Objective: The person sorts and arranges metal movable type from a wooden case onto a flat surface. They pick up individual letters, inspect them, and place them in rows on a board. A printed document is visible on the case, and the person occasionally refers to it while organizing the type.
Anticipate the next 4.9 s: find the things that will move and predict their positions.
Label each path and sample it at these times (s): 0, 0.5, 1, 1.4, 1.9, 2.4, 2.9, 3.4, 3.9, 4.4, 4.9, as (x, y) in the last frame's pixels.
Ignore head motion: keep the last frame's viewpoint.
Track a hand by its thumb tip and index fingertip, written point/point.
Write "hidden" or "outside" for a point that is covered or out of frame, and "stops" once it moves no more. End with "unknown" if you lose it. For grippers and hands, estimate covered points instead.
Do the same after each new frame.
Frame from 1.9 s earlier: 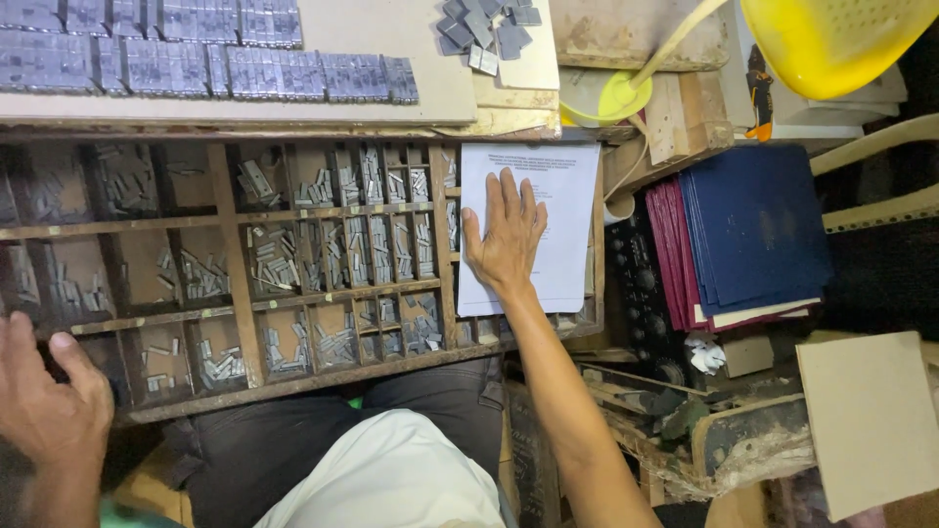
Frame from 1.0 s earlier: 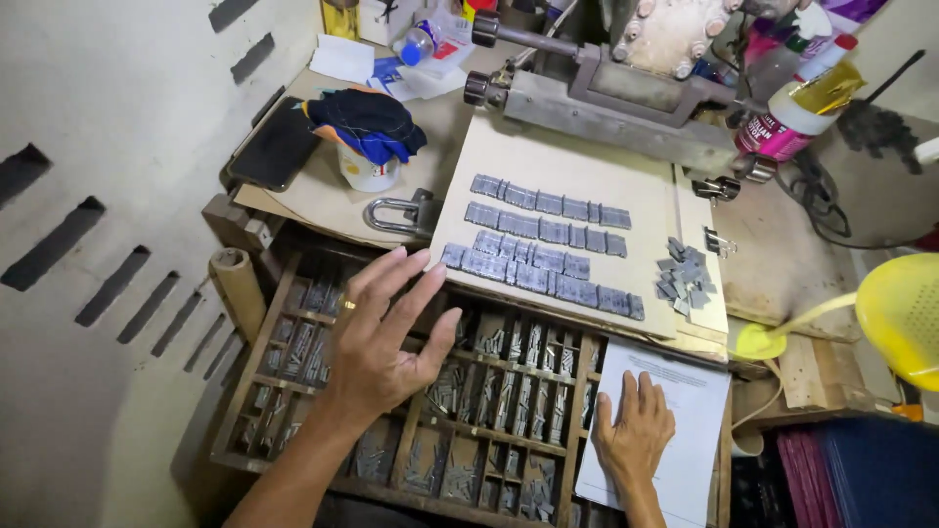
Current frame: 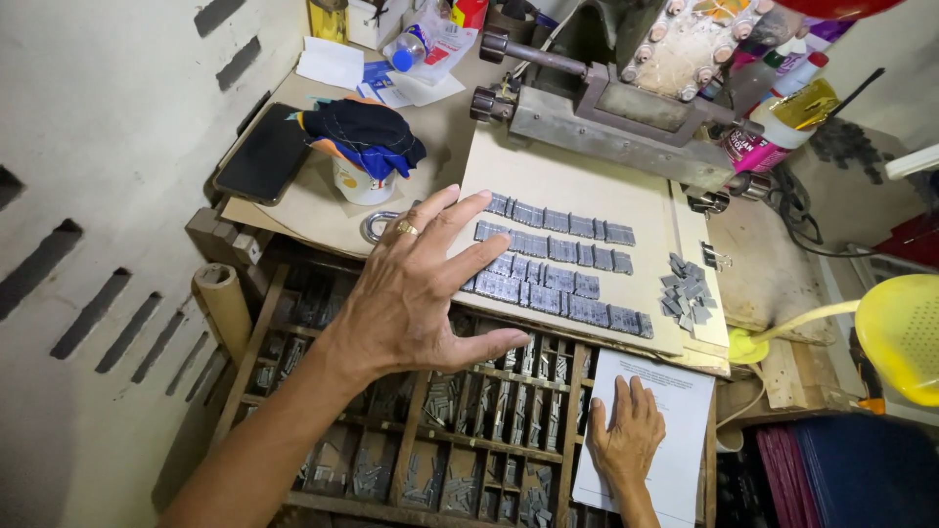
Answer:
left hand: (518, 346)/(507, 239) (527, 349)/(517, 246) (558, 353)/(550, 249) (576, 353)/(572, 251) (563, 359)/(549, 254) (569, 355)/(560, 262) (566, 347)/(559, 257) (566, 350)/(556, 253) (585, 346)/(569, 259) (582, 347)/(567, 258) (589, 349)/(577, 254)
right hand: (597, 403)/(620, 378) (596, 404)/(620, 378) (598, 403)/(620, 378) (597, 405)/(619, 380) (606, 406)/(628, 383) (617, 401)/(646, 384) (622, 398)/(653, 383) stops

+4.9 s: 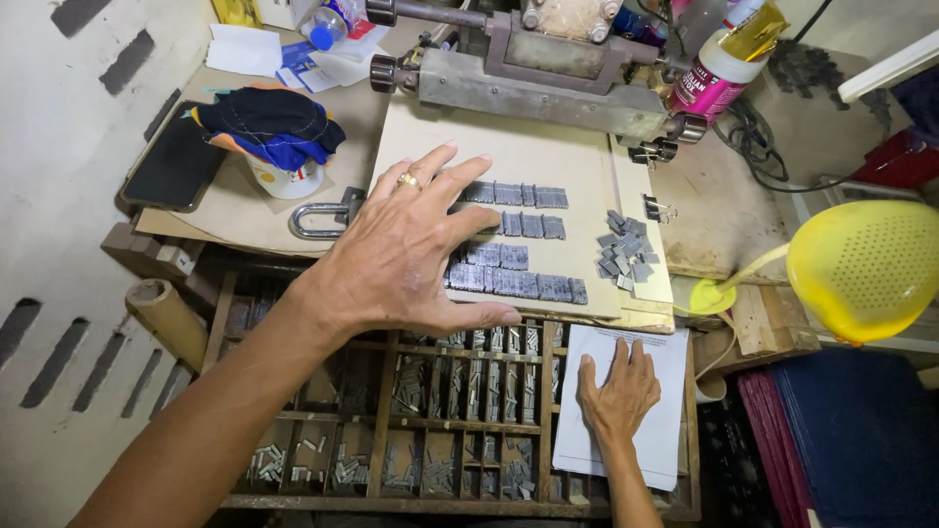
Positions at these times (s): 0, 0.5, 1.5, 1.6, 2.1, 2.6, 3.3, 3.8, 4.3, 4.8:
left hand: (510, 325)/(497, 226) (532, 328)/(513, 233) (538, 326)/(518, 225) (540, 326)/(519, 228) (528, 325)/(518, 222) (534, 318)/(525, 224) (524, 316)/(516, 224) (528, 314)/(518, 223) (416, 409)/(406, 407) (287, 438)/(269, 419)

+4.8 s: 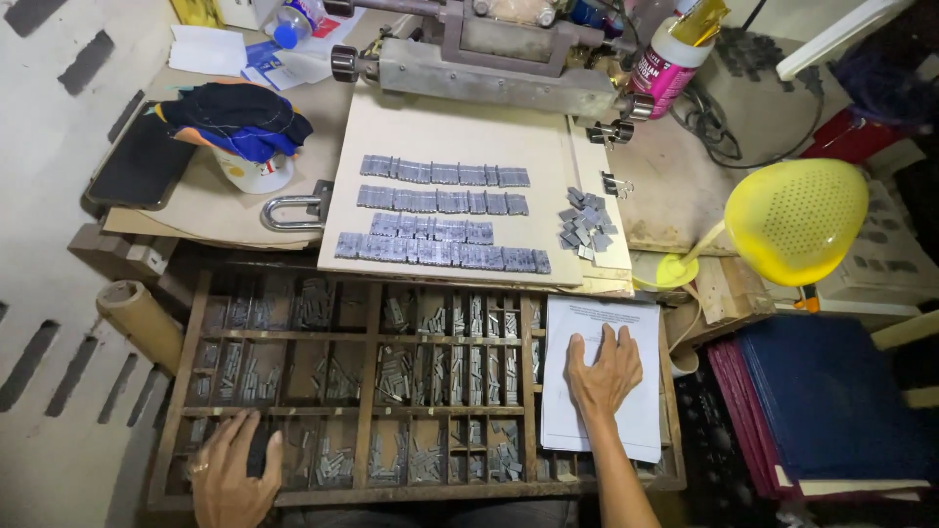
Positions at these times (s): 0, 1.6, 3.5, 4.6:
printed white document: (602, 377) (603, 380) (569, 424) (567, 424)
right hand: (579, 341)/(607, 326) (649, 422)/(658, 403) (623, 470)/(633, 454) (621, 470)/(634, 455)

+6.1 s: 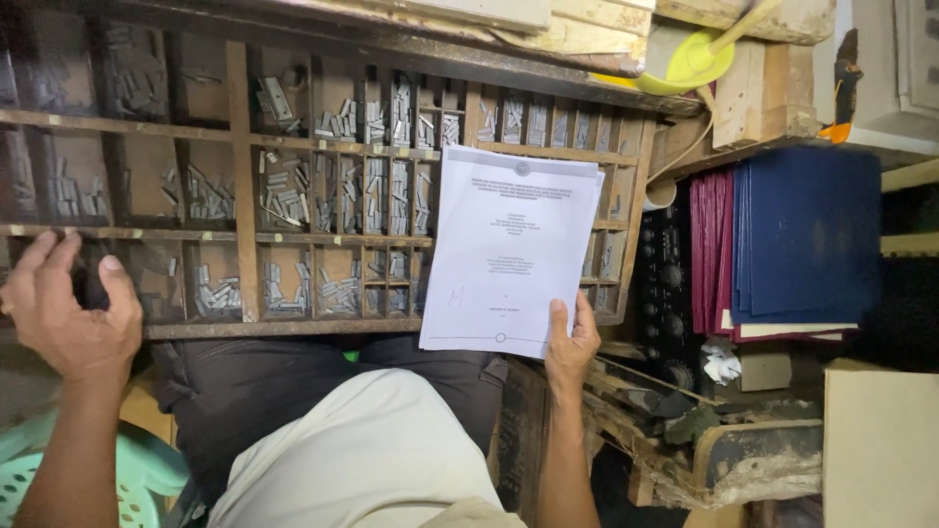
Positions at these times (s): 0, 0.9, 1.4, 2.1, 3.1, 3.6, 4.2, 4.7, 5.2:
left hand: (105, 259)/(72, 236) (102, 254)/(70, 232) (99, 256)/(67, 233) (100, 257)/(70, 232) outside unknown
right hand: (557, 304)/(573, 286) (557, 303)/(573, 284) (564, 304)/(580, 287) (614, 268)/(614, 263) (625, 236)/(639, 205) outside outside outside outside

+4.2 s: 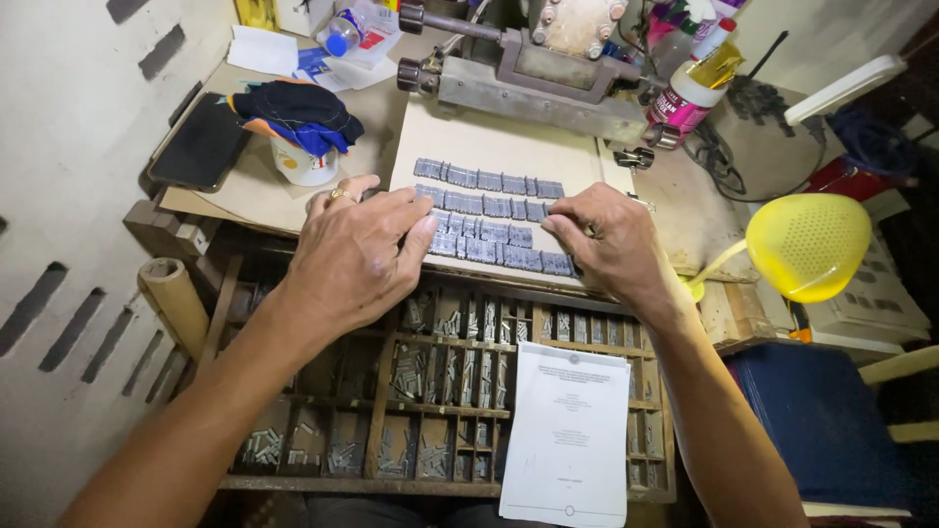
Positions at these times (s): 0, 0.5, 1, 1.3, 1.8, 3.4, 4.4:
left hand: (430, 220)/(438, 212) (433, 217)/(435, 205) (428, 211)/(435, 199) (374, 193)/(386, 156) (199, 378)/(179, 349) (198, 407)/(177, 419) (197, 407)/(176, 412)
right hand: (550, 218)/(549, 213) (550, 212)/(548, 212) (550, 218)/(549, 210) (608, 272)/(616, 243) (653, 443)/(662, 442) (663, 434)/(656, 461) (663, 435)/(657, 465)

